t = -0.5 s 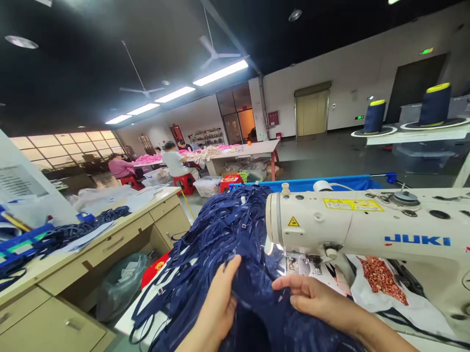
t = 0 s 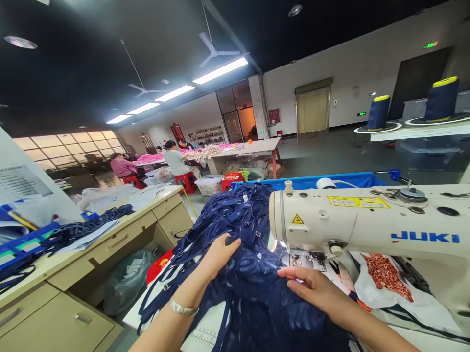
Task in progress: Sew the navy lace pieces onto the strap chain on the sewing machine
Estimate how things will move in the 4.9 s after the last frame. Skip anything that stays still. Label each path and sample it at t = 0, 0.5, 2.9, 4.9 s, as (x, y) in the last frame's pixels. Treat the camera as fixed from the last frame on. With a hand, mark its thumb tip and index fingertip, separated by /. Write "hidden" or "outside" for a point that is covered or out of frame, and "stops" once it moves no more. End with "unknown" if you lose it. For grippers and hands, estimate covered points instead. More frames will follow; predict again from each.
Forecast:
navy lace garment piece: (266, 288) (272, 292) (289, 299) (295, 293)
left hand: (243, 240)/(238, 241) (263, 254)/(263, 232) (281, 254)/(285, 245) (282, 268)/(294, 264)
right hand: (286, 282)/(277, 276) (290, 279)/(280, 275) (304, 278)/(293, 275) (307, 259)/(305, 259)

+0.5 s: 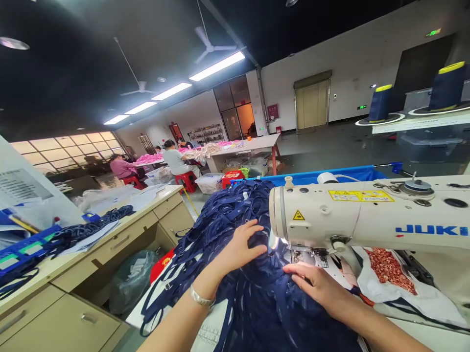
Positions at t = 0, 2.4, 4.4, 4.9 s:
navy lace garment piece: (273, 288) (291, 295) (296, 289) (297, 289)
left hand: (264, 251)/(264, 229) (282, 250)/(285, 242) (284, 265)/(296, 260) (284, 265)/(298, 260)
right hand: (291, 276)/(281, 271) (305, 273)/(295, 271) (308, 255)/(306, 254) unknown

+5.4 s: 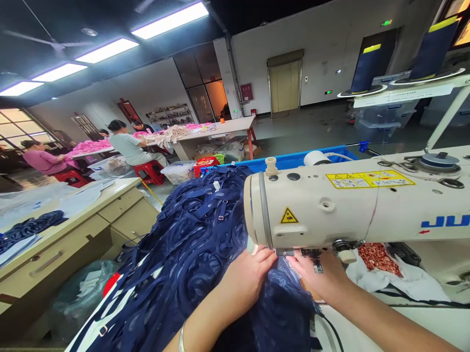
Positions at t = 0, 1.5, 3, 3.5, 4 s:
navy lace garment piece: (283, 299) (282, 303) (268, 306) stops
left hand: (266, 267)/(281, 260) (265, 268)/(282, 260) (273, 273)/(266, 256) (275, 265)/(270, 262) (275, 264)/(277, 262)

